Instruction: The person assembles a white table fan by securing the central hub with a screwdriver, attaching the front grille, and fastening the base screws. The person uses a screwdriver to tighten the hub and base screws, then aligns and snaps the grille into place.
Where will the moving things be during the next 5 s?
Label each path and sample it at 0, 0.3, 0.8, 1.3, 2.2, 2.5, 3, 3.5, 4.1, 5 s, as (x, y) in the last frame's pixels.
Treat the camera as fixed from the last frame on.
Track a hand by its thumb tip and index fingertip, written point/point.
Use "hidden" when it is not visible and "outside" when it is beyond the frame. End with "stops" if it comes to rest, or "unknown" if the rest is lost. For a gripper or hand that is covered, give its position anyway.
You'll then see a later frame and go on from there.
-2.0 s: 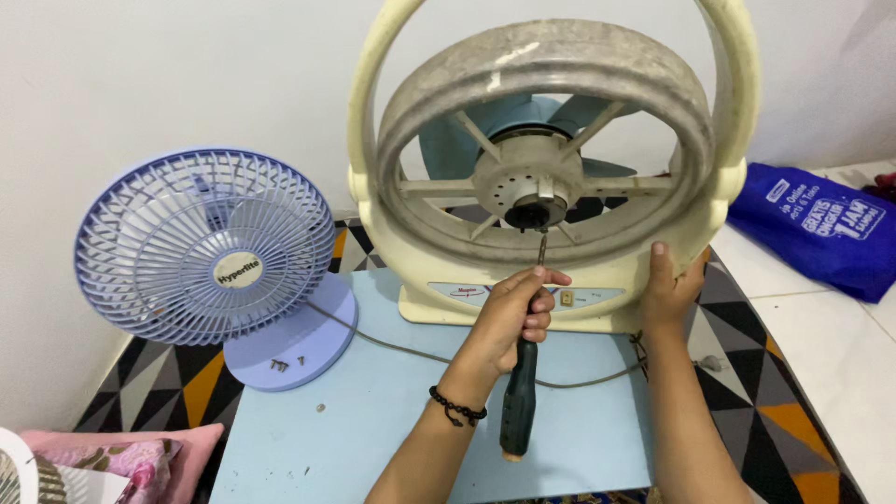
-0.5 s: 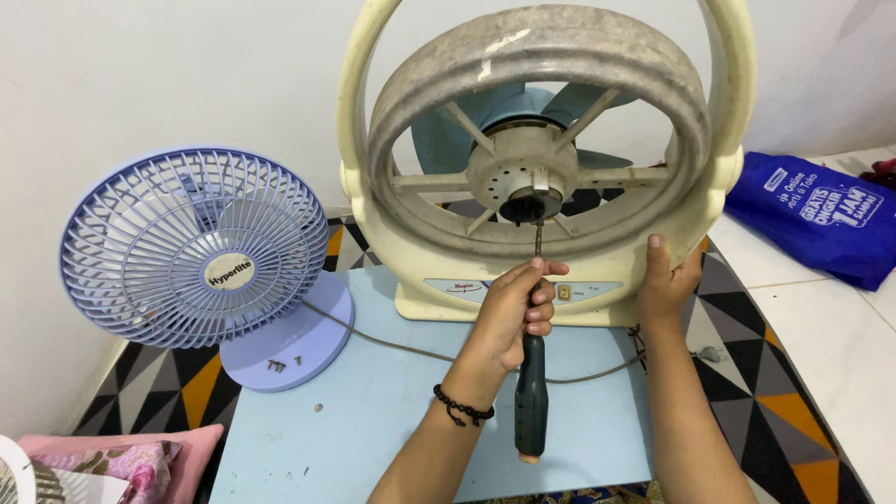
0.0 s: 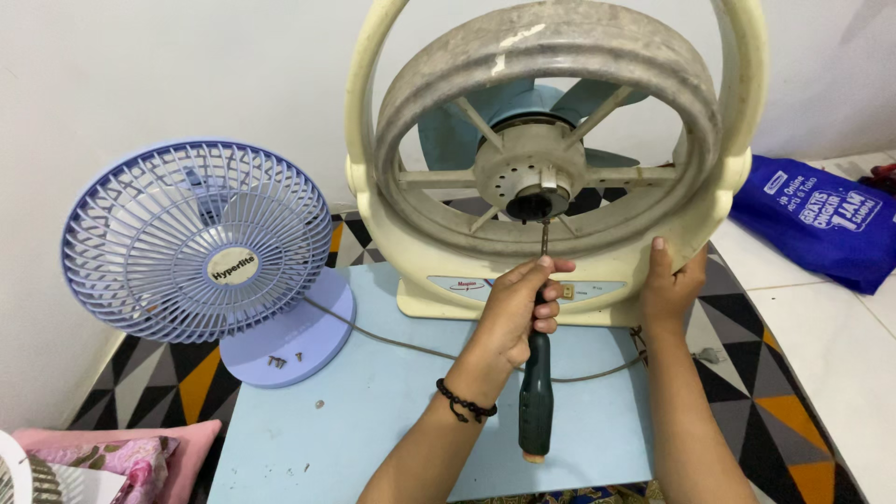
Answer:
screwdriver with dark green handle: (539, 344) (537, 345) (548, 344) (546, 346) (541, 347) (547, 345) (546, 346) (549, 347) stops
left hand: (548, 260)/(570, 271) (547, 260)/(566, 266) (551, 261)/(567, 264) (551, 261)/(567, 267) (544, 333)/(561, 329) (547, 330)/(566, 326) (547, 330)/(566, 325) (547, 327)/(568, 324) (553, 318)/(581, 316) (552, 352)/(578, 318)
right hand: (658, 239)/(677, 221) (657, 243)/(671, 233) (681, 245)/(675, 233) (568, 237)/(575, 255) (543, 244)/(542, 261) (545, 243)/(546, 256) (545, 242)/(547, 256) (546, 239)/(545, 255) (549, 232)/(549, 250) (551, 226)/(547, 248)

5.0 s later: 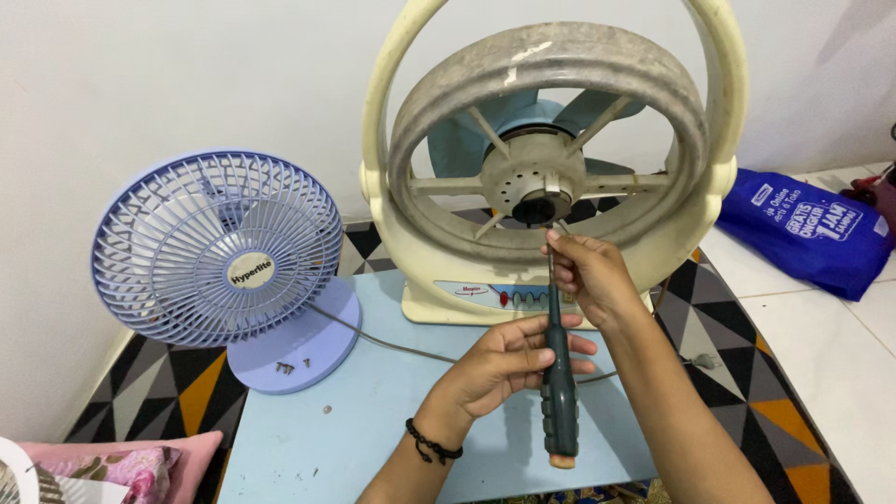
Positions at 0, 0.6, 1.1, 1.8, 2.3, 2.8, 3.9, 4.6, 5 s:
screwdriver with dark green handle: (557, 350) (563, 346) (572, 347) (576, 348) stops
left hand: (556, 350)/(579, 319) (567, 333)/(578, 318) (584, 342)/(585, 322) (559, 344)/(591, 323) (579, 348)/(599, 326) (574, 339)/(592, 329) (577, 349)/(598, 340) (596, 378)/(608, 366) (584, 369)/(597, 364)
right hand: (552, 231)/(547, 253) (607, 221)/(605, 190) (546, 258)/(564, 268) (555, 246)/(554, 268) (555, 248)/(554, 270) (554, 256)/(566, 278) (556, 252)/(564, 276) (560, 260)/(563, 278) (558, 260)/(564, 279)

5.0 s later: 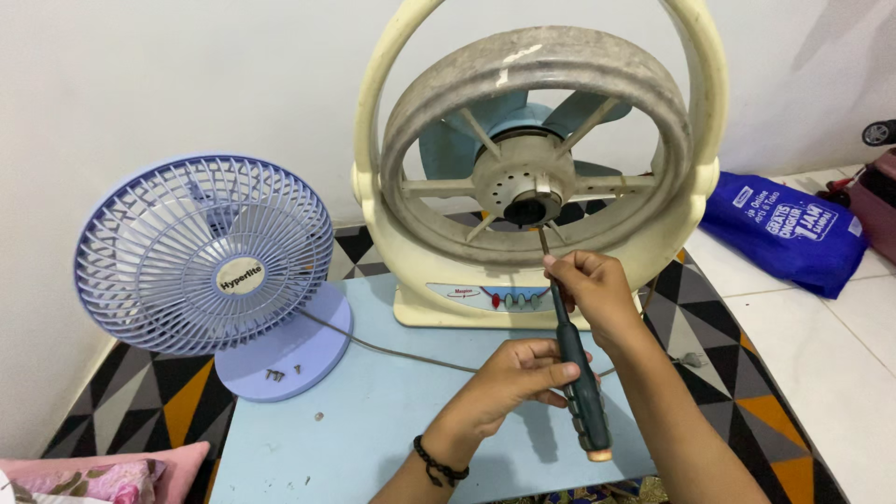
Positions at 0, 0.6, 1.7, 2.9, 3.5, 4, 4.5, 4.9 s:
left hand: (575, 367)/(587, 362) (572, 352)/(600, 345) (564, 343)/(584, 351) (556, 343)/(578, 350) (567, 415)/(588, 402) (578, 411)/(588, 405) (408, 248)/(364, 233) (412, 207)/(353, 172)
right hand: (548, 259)/(554, 278) (560, 252)/(551, 272) (554, 253)/(552, 272) (544, 274)/(549, 289) (554, 261)/(538, 273) (561, 321)/(550, 318) (562, 307)/(561, 315) (569, 296)/(546, 308)

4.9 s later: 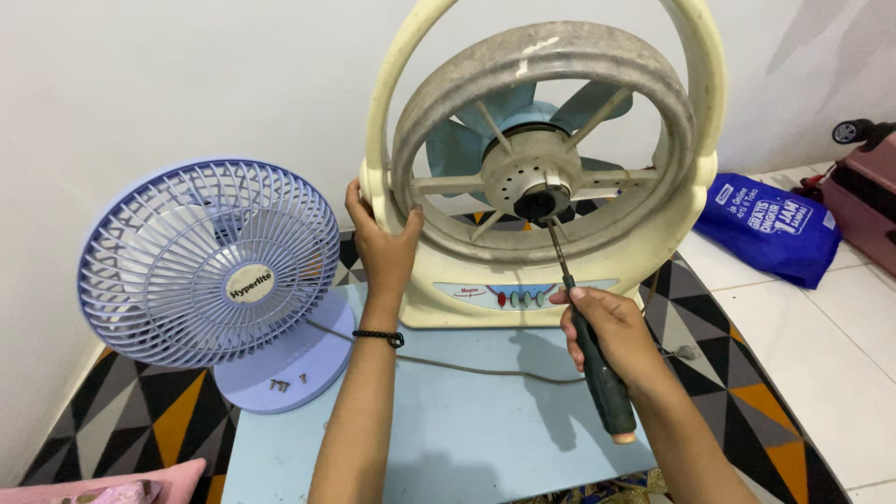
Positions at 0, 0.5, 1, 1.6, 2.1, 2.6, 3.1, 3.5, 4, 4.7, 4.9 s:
screwdriver with dark green handle: (589, 339) (605, 333) (598, 333) (598, 327) (591, 328) (599, 327) (594, 327) (585, 332) (577, 336) (649, 335) (679, 321)
left hand: (419, 208)/(358, 175) (414, 211)/(352, 178) (415, 218)/(354, 183) (415, 217)/(351, 182) (414, 217)/(348, 184) (410, 215)/(345, 181) (411, 218)/(342, 185) (411, 219)/(351, 186) (414, 219)/(355, 184) (409, 213)/(354, 179) (414, 215)/(343, 180)
right hand: (578, 293)/(554, 305) (589, 289)/(563, 300) (572, 306)/(582, 293) (586, 282)/(562, 292) (575, 281)/(559, 291) (578, 272)/(561, 285) (575, 269)/(550, 276) (564, 264)/(555, 279) (565, 269)/(556, 283) (679, 287)/(666, 292) (716, 270)/(705, 273)

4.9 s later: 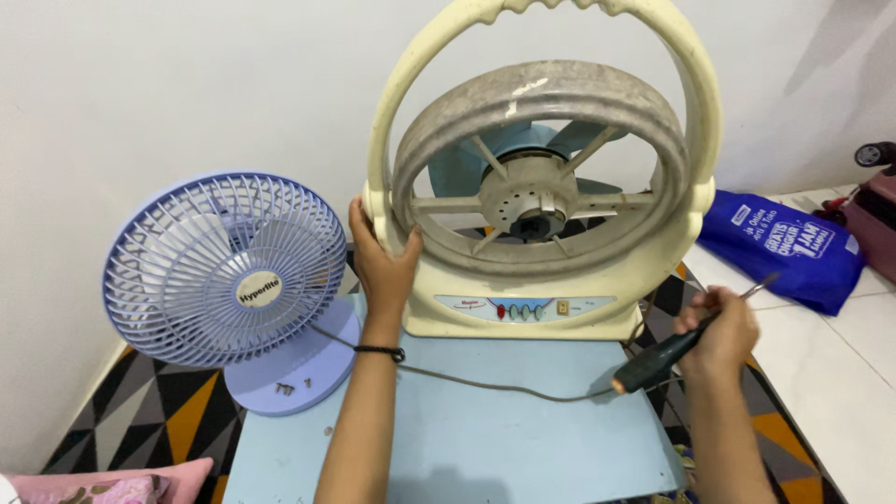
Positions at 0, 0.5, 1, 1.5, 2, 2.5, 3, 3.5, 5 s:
screwdriver with dark green handle: (686, 340) (691, 278) (699, 287) (699, 251) (684, 233) (681, 238) (635, 291) (592, 245) (555, 272)
cream table fan with blue blades: (535, 195) (542, 194) (540, 198) (541, 193) (532, 192) (531, 190) (533, 204) (502, 203) (497, 213)
left hand: (420, 228)/(353, 194) (442, 230)/(371, 207) (402, 233)/(365, 214) (410, 265)/(366, 239) (386, 274)/(358, 231) (405, 254)/(383, 215) (402, 267)/(384, 227) (430, 285)/(379, 255) (485, 328)/(441, 297)
right hand: (724, 289)/(713, 292) (713, 197)/(685, 219) (698, 226)/(689, 230) (684, 193)/(679, 204) (665, 183)/(667, 195) (669, 177)/(668, 173) (629, 234)/(629, 243) (576, 198)/(577, 205) (496, 284)/(545, 222)

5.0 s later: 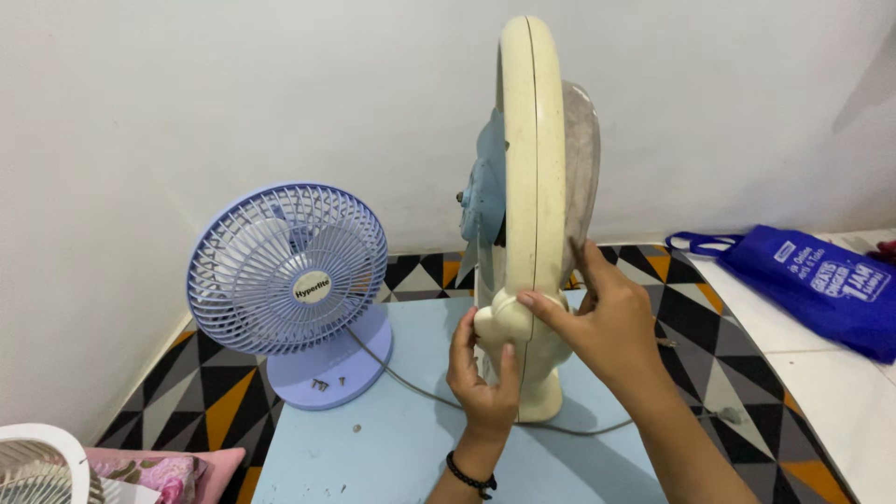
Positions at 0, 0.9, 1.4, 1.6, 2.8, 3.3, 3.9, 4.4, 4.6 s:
screwdriver with dark green handle: (585, 291) (679, 293) (685, 287) (671, 303) (727, 299) (690, 361) (702, 361) (699, 352) (702, 352)
cream table fan with blue blades: (529, 231) (542, 225) (548, 218) (553, 221) (561, 216) (558, 223) (574, 218) (562, 231) (568, 235)
left hand: (513, 343)/(471, 310) (544, 338)/(535, 317) (578, 357)/(552, 305) (587, 353)/(562, 299) (455, 244)/(435, 237) (456, 240)/(446, 230) (449, 240)/(437, 228) (440, 274)/(424, 257) (441, 277)/(422, 259)
right hand: (525, 300)/(576, 242) (611, 295)/(660, 232) (624, 284)/(672, 224) (608, 290)/(679, 233) (681, 267)/(703, 212) (648, 306)/(699, 283) (678, 301)/(688, 306) (681, 293)/(682, 299) (683, 296)/(685, 305)

